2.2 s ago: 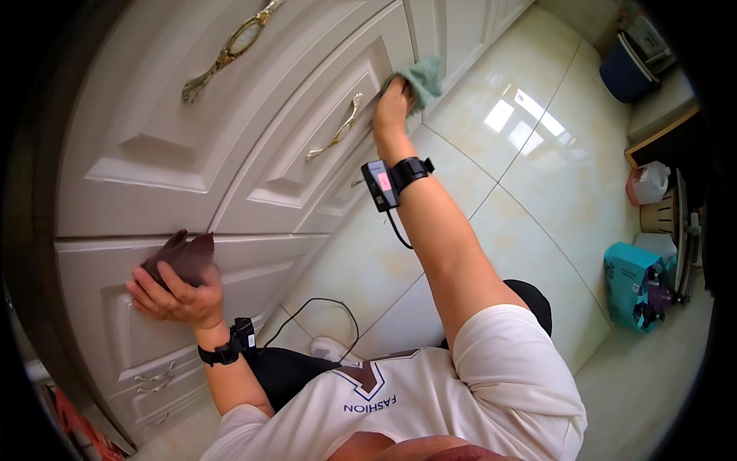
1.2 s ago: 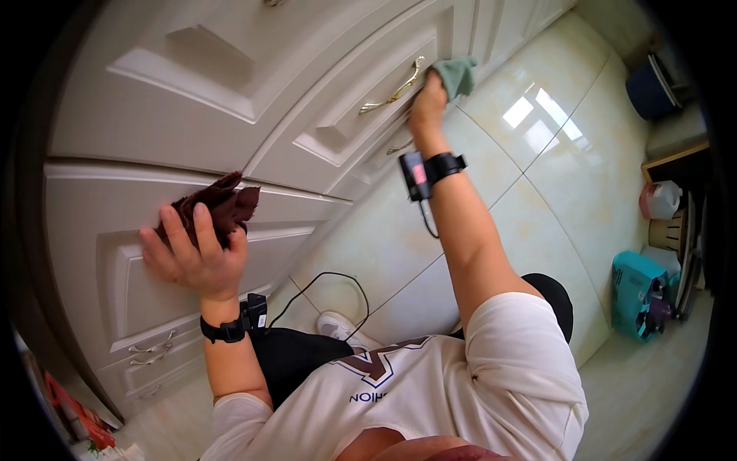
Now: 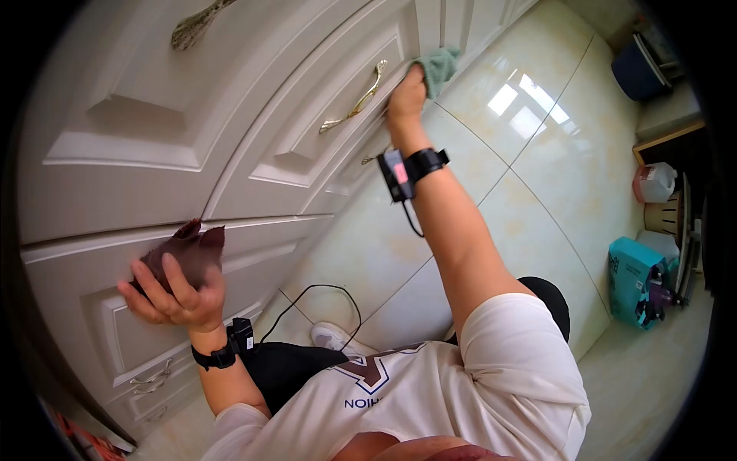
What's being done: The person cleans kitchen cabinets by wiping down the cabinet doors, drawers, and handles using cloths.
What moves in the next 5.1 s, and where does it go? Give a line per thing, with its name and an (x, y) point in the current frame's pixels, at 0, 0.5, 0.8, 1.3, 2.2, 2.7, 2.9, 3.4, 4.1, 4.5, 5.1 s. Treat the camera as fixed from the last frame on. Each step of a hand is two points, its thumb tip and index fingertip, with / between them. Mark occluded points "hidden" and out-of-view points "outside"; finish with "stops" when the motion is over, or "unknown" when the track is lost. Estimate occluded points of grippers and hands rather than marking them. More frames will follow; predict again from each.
green cleaning cloth: (436, 69) (389, 161) (309, 231) (427, 109) (453, 46) (307, 175) (361, 127) (409, 70) (283, 157) (364, 4) (231, 151)
dark brown cloth: (184, 256) (185, 255) (188, 254) (186, 253) (188, 253) (188, 253) (188, 254) (190, 257) (188, 253) (183, 256) (171, 269)
right hand: (415, 65)/(412, 60) (375, 156)/(365, 154) (325, 208)/(309, 213) (424, 99)/(404, 90) (423, 47)/(430, 40) (281, 199)/(293, 162) (313, 156)/(325, 132) (374, 86)/(390, 60) (252, 192)/(246, 168) (301, 34)/(310, 18) (242, 172)/(222, 141)

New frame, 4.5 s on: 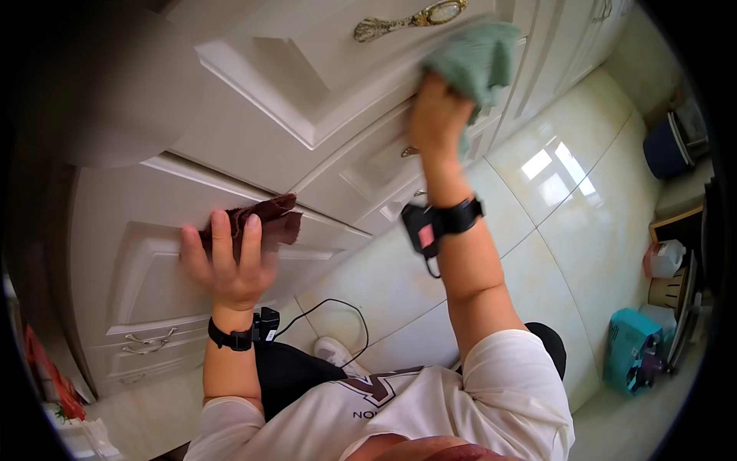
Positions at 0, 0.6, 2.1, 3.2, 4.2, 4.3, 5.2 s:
green cleaning cloth: (474, 62) (328, 146) (215, 107) (286, 32) (399, 96) (315, 175) (382, 113)
dark brown cloth: (256, 225) (236, 234) (252, 230) (244, 234) (250, 234) (238, 233) (256, 235)
right hand: (420, 69)/(428, 58) (330, 169)/(323, 134) (215, 182)/(194, 164) (284, 92)/(263, 44) (349, 122)/(371, 83) (300, 182)/(302, 142) (355, 124)/(389, 82)

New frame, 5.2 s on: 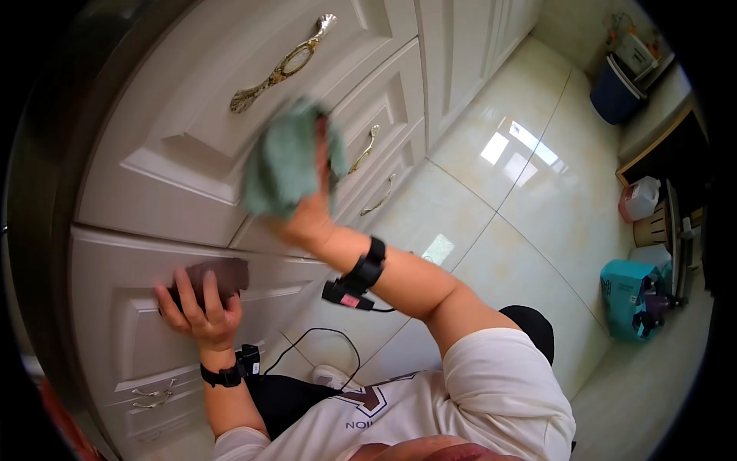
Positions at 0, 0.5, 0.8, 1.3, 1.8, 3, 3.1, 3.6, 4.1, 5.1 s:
green cleaning cloth: (289, 156) (428, 117) (398, 138) (418, 90) (289, 182) (241, 240) (265, 238) (370, 189) (416, 132) (436, 121)
dark brown cloth: (213, 281) (215, 282) (215, 280) (213, 280) (216, 276) (210, 325) (209, 323) (218, 317) (219, 302) (215, 303)
left hand: (216, 288)/(208, 272) (216, 289)/(208, 271) (216, 286)/(208, 270) (216, 286)/(208, 270) (220, 283)/(210, 271) (224, 321)/(204, 322) (218, 320)/(202, 318) (213, 316)/(205, 309) (215, 307)/(208, 294) (219, 310)/(206, 295)
right hand: (269, 171)/(289, 126) (419, 109)/(409, 113) (378, 137)/(386, 127) (395, 84)/(389, 85) (263, 213)/(258, 189) (236, 258)/(214, 238) (257, 259)/(235, 240) (340, 192)/(345, 185) (402, 127)/(392, 123) (465, 108)/(448, 103)

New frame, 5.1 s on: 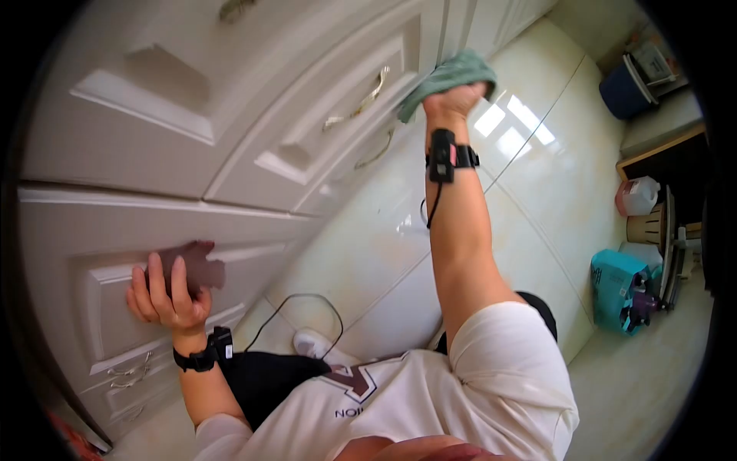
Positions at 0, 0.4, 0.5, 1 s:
green cleaning cloth: (449, 76) outside outside (313, 24)
right hand: (482, 67)/(464, 59) (387, 1)/outside (336, 18)/outside (278, 73)/(301, 21)

